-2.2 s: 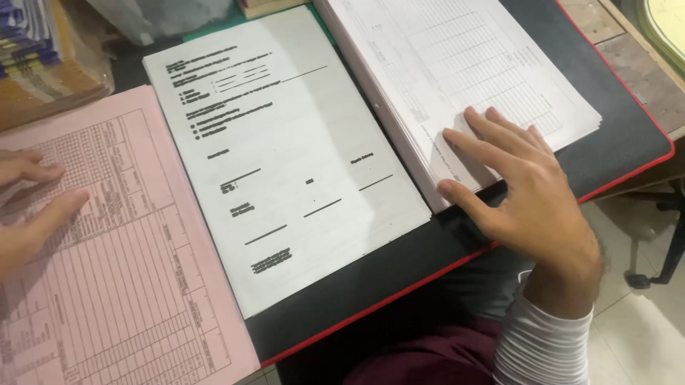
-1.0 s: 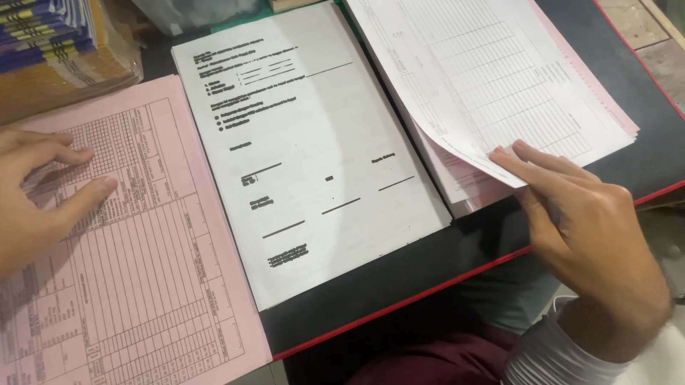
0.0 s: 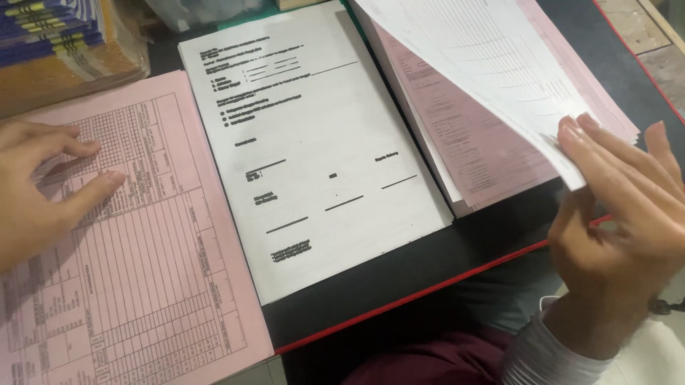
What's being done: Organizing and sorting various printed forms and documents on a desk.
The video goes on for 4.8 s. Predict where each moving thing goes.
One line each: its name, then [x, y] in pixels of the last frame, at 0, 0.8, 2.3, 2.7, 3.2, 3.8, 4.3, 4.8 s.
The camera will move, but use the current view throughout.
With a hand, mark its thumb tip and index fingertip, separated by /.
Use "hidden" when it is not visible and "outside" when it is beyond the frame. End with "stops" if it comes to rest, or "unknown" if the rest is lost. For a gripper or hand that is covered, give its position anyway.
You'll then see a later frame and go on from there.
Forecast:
white sheet with faint ruled table: [487, 51] [290, 152] [302, 159] [313, 143] [314, 147] [311, 141] stops
left hand: [119, 176]/[93, 152] [125, 185]/[94, 153] [251, 120]/[185, 83] [280, 131]/[250, 81] [277, 130]/[250, 81] [280, 132]/[249, 84] [279, 134]/[249, 83] [269, 137]/[246, 86]
right hand: [585, 209]/[553, 141] [313, 290]/[270, 267] [307, 298]/[271, 265] [301, 296]/[270, 259] [295, 305]/[273, 262] [315, 266]/[296, 206] [330, 251]/[320, 194] [397, 331]/[388, 280]

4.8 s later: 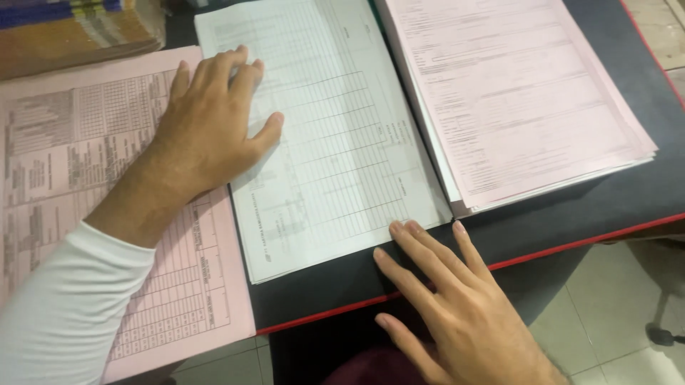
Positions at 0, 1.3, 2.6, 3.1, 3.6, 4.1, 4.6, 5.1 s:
pink form with faint print: [512, 77] [515, 62] [459, 115] [357, 130] [246, 192] [117, 213] stops
left hand: [278, 118]/[260, 66] [277, 119]/[256, 70] [362, 154]/[389, 149] [278, 170]/[273, 78] [204, 342]/[159, 223] outside outside/[51, 299] [138, 380]/[44, 291]
right hand: [382, 315]/[378, 265] [480, 195]/[466, 185] [390, 247]/[394, 253] [477, 236]/[431, 213] [348, 261]/[311, 269] [213, 319]/[178, 301] [239, 310]/[188, 313] [199, 350]/[183, 307]

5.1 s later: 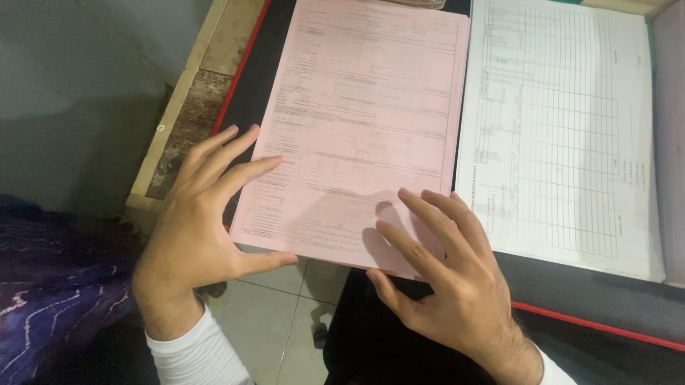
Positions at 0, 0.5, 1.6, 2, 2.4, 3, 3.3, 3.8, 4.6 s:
pink form with faint print: [359, 128] [359, 130] [606, 107] stops
white form with two round logos: outside outside outside outside outside outside [659, 141] [635, 141] [665, 141]
left hand: [296, 263]/[279, 161] [297, 257]/[280, 162] [520, 110]/[483, 86] [506, 126]/[478, 85] [498, 127]/[480, 82] [535, 101]/[511, 64] [651, 67]/[645, 33] outside outside
right hand: [368, 266]/[382, 225] [366, 266]/[382, 232] [363, 262]/[383, 232] [478, 266]/[496, 246] [673, 244]/outside outside/[674, 229] [675, 265]/[664, 230] outside outside

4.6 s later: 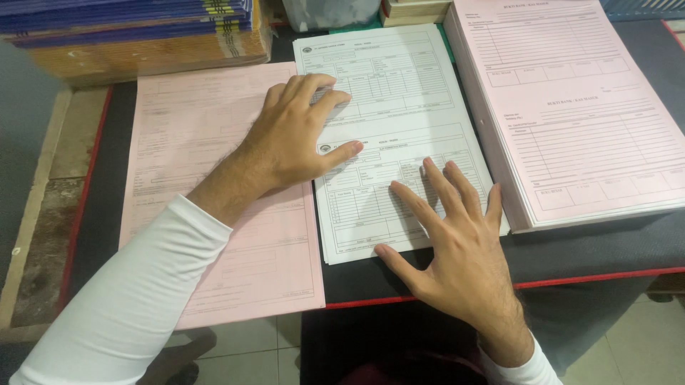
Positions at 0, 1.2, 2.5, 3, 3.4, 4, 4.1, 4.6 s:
left hand: [359, 149]/[347, 99] [366, 155]/[356, 105] [362, 156]/[355, 105] [365, 157]/[355, 106] [364, 155]/[356, 104] [364, 154]/[357, 104] [364, 153]/[358, 103] [368, 152]/[364, 99]
right hand: [378, 251]/[393, 184] [377, 247]/[391, 178] [385, 236]/[391, 178] [386, 235]/[392, 179] [387, 235]/[391, 178] [429, 220]/[433, 200] [494, 204]/[502, 193] [534, 181]/[543, 151]

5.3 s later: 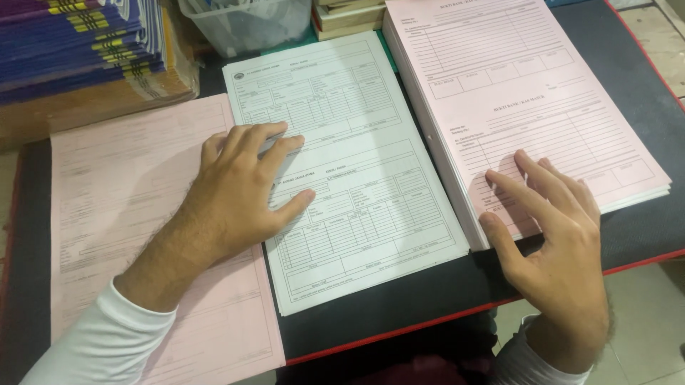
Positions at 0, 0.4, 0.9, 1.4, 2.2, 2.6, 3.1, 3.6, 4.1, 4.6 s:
pink bank receipt form: [516, 99] [514, 101] [479, 132] [270, 220] [152, 253] [180, 240] [171, 245] [167, 244] stops
left hand: [310, 198]/[299, 141] [312, 194]/[298, 141] [280, 175]/[269, 117] [153, 209]/[139, 148] [34, 246]/[18, 179] [78, 218]/[29, 151] [85, 179]/[36, 138] [43, 158]/outside [35, 169]/[15, 147] [41, 162]/[13, 151]
right hand: [484, 216]/[490, 179] [541, 210]/[536, 160] [506, 231]/[459, 234] outside outside/[174, 363] outside/[172, 360] [238, 343]/[219, 282] [236, 341]/[216, 282] [236, 342]/[216, 275] [236, 347]/[210, 288]

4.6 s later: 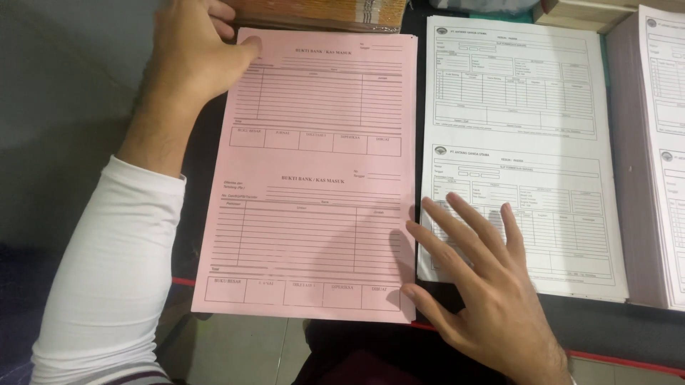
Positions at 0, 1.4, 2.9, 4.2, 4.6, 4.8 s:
left hand: [256, 44]/[237, 24] [244, 31]/[213, 0] [247, 44]/[222, 38] [333, 137]/[342, 86] [351, 132]/[366, 83] [368, 122]/[364, 84]
right hand: [404, 289]/[409, 224] [435, 66]/[420, 64] [361, 368]/[319, 304] [367, 337]/[345, 295] [653, 287]/[682, 253] outside

